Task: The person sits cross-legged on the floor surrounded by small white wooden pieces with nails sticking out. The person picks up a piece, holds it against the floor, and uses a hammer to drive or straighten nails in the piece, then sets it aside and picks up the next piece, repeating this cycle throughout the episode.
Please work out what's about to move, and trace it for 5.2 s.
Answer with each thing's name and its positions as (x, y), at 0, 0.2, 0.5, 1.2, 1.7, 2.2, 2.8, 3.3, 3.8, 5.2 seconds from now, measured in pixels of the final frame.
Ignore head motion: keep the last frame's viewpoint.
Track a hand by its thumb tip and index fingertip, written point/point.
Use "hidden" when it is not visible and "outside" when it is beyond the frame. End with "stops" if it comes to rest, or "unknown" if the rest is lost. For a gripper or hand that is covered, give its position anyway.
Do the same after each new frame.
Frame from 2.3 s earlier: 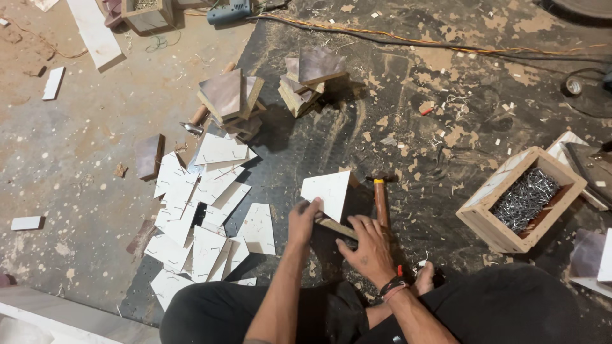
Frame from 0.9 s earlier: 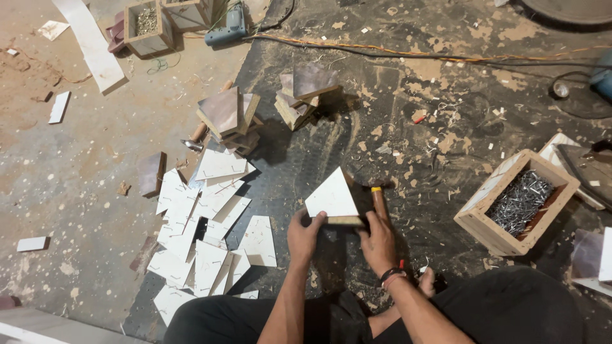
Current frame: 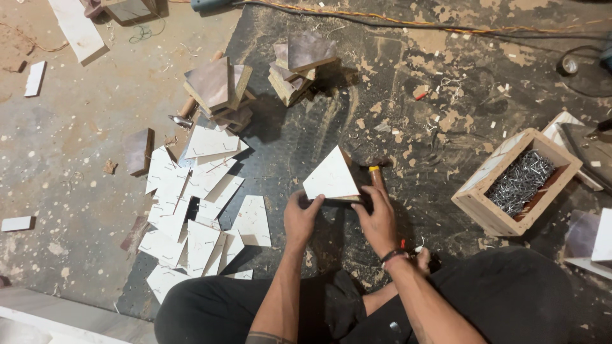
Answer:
white trapezoid panel with nails: (332, 178) (329, 177) (328, 176) (328, 172) (327, 171) (326, 172) (326, 174) (326, 172) (321, 171) (318, 161)
thick laminated wooden block: (340, 202) (336, 199) (334, 199) hidden hidden hidden hidden hidden (327, 194) (329, 183)
left hand: (322, 195)/(307, 193) (320, 196)/(305, 191) (317, 195)/(303, 188) (309, 193)/(304, 190) (309, 191)/(304, 189) (304, 192)/(302, 192) (304, 193)/(300, 193) (308, 193)/(300, 192) (321, 188)/(301, 191) (317, 174)/(296, 176)
right hand: (355, 204)/(364, 187) (353, 201)/(358, 190) (353, 199)/(356, 194) (355, 189)/(358, 183) (352, 189)/(357, 183) (351, 191)/(354, 185) (351, 192)/(354, 188) (349, 192)/(354, 187) (346, 189)/(350, 185) (377, 214)/(370, 198)

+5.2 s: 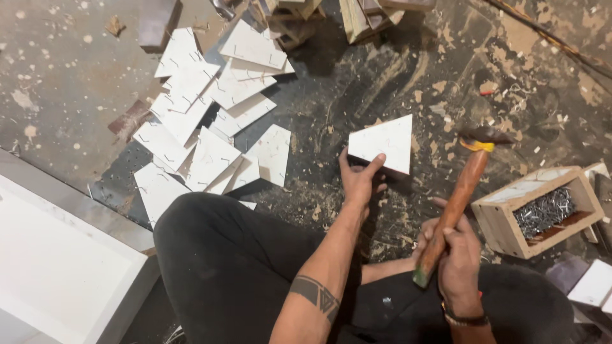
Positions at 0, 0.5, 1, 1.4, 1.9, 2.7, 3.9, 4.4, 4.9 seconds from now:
hammer with wooden handle, yellow collar and green end: (457, 203) (421, 173) (437, 169) (431, 182) (418, 186) (533, 182) (471, 153) stops
white trapezoid panel with nails: (384, 143) (383, 136) (394, 142) (396, 135) (406, 132) (459, 113) (398, 111) (404, 116) (403, 119)
thick laminated wooden block: (387, 172) (384, 166) (398, 166) (390, 162) hidden hidden (363, 116) (388, 138) (387, 140)
left hand: (383, 159)/(348, 149) (382, 154)/(353, 143) (392, 159)/(362, 145) (370, 158)/(362, 141) (375, 156)/(371, 145) (440, 154)/(414, 116) (364, 128)/(358, 94) (364, 132)/(367, 91) (355, 129)/(365, 101)
right hand: (446, 230)/(438, 209) (438, 217)/(445, 179) (442, 197)/(451, 171) (440, 216)/(445, 196) (440, 214)/(442, 182) (498, 196)/(503, 190) (441, 177)/(483, 160) (406, 154)/(424, 129) (411, 150)/(416, 141)

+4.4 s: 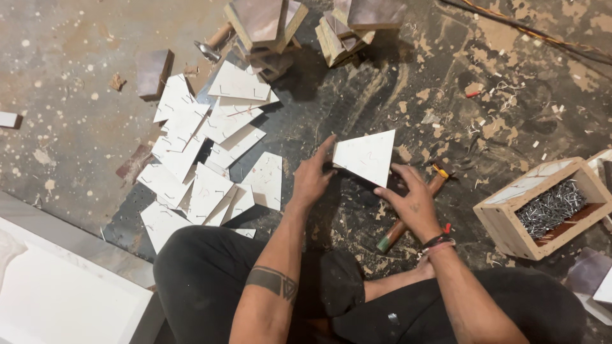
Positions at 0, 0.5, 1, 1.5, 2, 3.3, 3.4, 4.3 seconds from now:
hammer with wooden handle, yellow collar and green end: (427, 193) (427, 193) (427, 193) (432, 210) (439, 239) (443, 238) (445, 241) (440, 238)
white trapezoid panel with nails: (368, 156) (367, 159) (364, 156) (374, 163) (373, 160) (374, 159) (373, 158) (382, 160)
thick laminated wooden block: (356, 178) (355, 181) (355, 180) (368, 190) hidden hidden hidden hidden
left hand: (335, 173)/(332, 135) (328, 169)/(334, 143) (272, 141)/(275, 137) (351, 160)/(353, 148) (378, 186)/(381, 182) (379, 192)/(384, 181) (376, 200)/(388, 173) (376, 193)/(396, 173)
right hand: (375, 192)/(391, 165) (377, 190)/(382, 180) (386, 189)/(393, 176) (417, 209)/(420, 205) (423, 248)/(431, 229) (441, 263)/(454, 230) (442, 262)/(452, 231) (452, 281)/(461, 241)

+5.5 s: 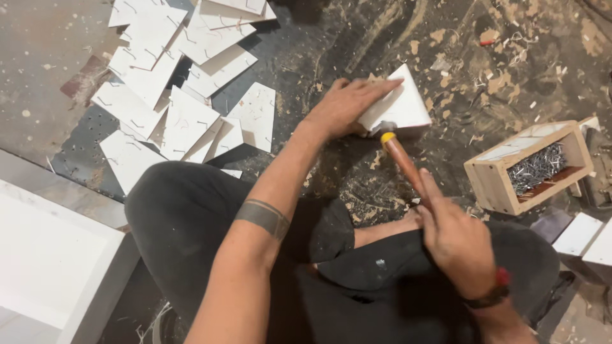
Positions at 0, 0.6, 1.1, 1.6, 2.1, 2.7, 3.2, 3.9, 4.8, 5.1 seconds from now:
hammer with wooden handle, yellow collar and green end: (413, 176) (490, 192) (447, 182) (451, 184) (454, 184) (447, 182) (477, 187) (484, 182) (437, 182) (479, 187)
white trapezoid panel with nails: (398, 103) (406, 114) (413, 104) (424, 108) (405, 107) (380, 105) (378, 106) (380, 113) (405, 114) (401, 115)
thick laminated wooden block: hidden hidden hidden hidden hidden (355, 106) (353, 108) (355, 111) (379, 119) (375, 120)
thick laminated wooden block: hidden hidden hidden hidden hidden (350, 86) (347, 89) (350, 92) (374, 98) (371, 99)
left hand: (365, 132)/(397, 85) (373, 148)/(366, 96) (385, 137)/(361, 101) (395, 137)/(382, 109) (381, 108)/(403, 77) (353, 125)/(341, 97) (347, 132)/(339, 99) (350, 136)/(340, 103) (396, 130)/(379, 116) (391, 132)/(375, 120)
right hand: (420, 211)/(427, 174) (467, 210)/(473, 193) (429, 209)/(437, 186) (431, 205)/(439, 183) (431, 201)/(433, 179) (418, 193)/(404, 176) (443, 204)/(436, 193) (444, 187)/(429, 194) (414, 188)/(394, 179) (444, 200)/(426, 187)

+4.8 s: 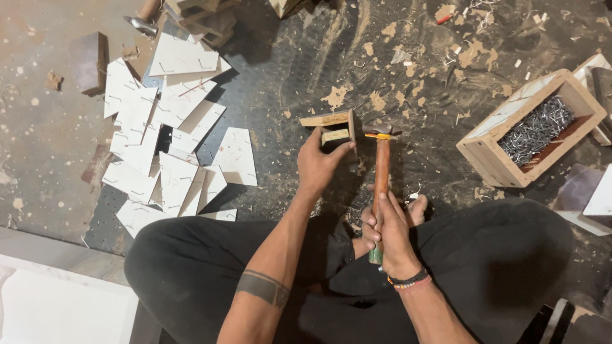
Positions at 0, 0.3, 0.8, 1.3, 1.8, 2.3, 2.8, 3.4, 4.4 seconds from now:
hammer with wooden handle, yellow collar and green end: (381, 191) (412, 192) (382, 207) (387, 205) (399, 192) (389, 185) (394, 141) stops
white trapezoid panel with nails: (352, 128) (352, 129) (352, 134) (352, 136) (364, 133) (330, 130) stops
thick laminated wooden block: (335, 137) (334, 138) (333, 139) (334, 141) (348, 139) (338, 154) (333, 153) (334, 154) (341, 147)
thick laminated wooden block: (324, 119) (324, 120) (324, 122) (325, 123) (331, 123) (346, 121) (341, 116) (341, 111) (340, 108)
white trapezoid panel with nails: (236, 157) (236, 157) (236, 157) (236, 157) (236, 157) (236, 157) (236, 157) (236, 157) (254, 132)
left hand: (353, 144)/(336, 133) (351, 145)/(336, 137) (345, 155)/(329, 132) (345, 159)/(328, 130) (345, 159)/(333, 138) (309, 153)/(318, 145) (315, 161)/(323, 144) (316, 163)/(325, 143) (261, 134)/(255, 133)
right hand: (388, 193)/(370, 188) (414, 201)/(397, 190) (385, 217)/(371, 211) (390, 217)/(374, 210) (405, 194)/(387, 189) (386, 188)/(379, 183) (357, 165)/(356, 139) (363, 148)/(353, 137) (356, 152)/(357, 121)

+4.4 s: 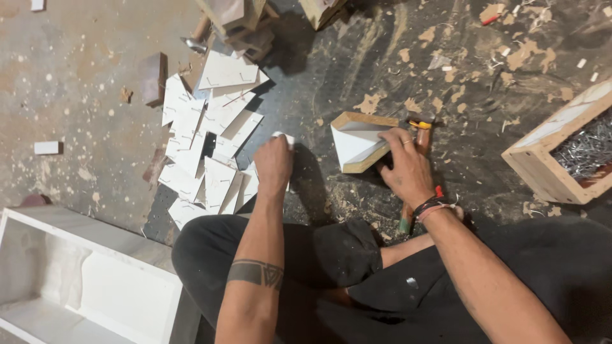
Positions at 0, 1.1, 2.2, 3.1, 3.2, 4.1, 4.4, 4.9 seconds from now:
thick laminated wooden block: (365, 121) (380, 123) hidden hidden hidden hidden hidden hidden
white trapezoid panel with nails: (283, 143) (361, 135) (365, 138) (347, 130) (348, 128) (344, 127) stops
left hand: (289, 146)/(283, 145) (360, 164)/(353, 132) (339, 144)/(333, 130) (330, 160)/(319, 149) (327, 159)/(317, 148) (345, 158)/(309, 129) (337, 141)/(323, 128) (338, 144)/(332, 134)
right hand: (382, 166)/(383, 134) (393, 146)/(391, 145) (380, 158)/(394, 136) (371, 150)/(373, 146) (372, 147)/(372, 145) (371, 145)/(368, 139) stops

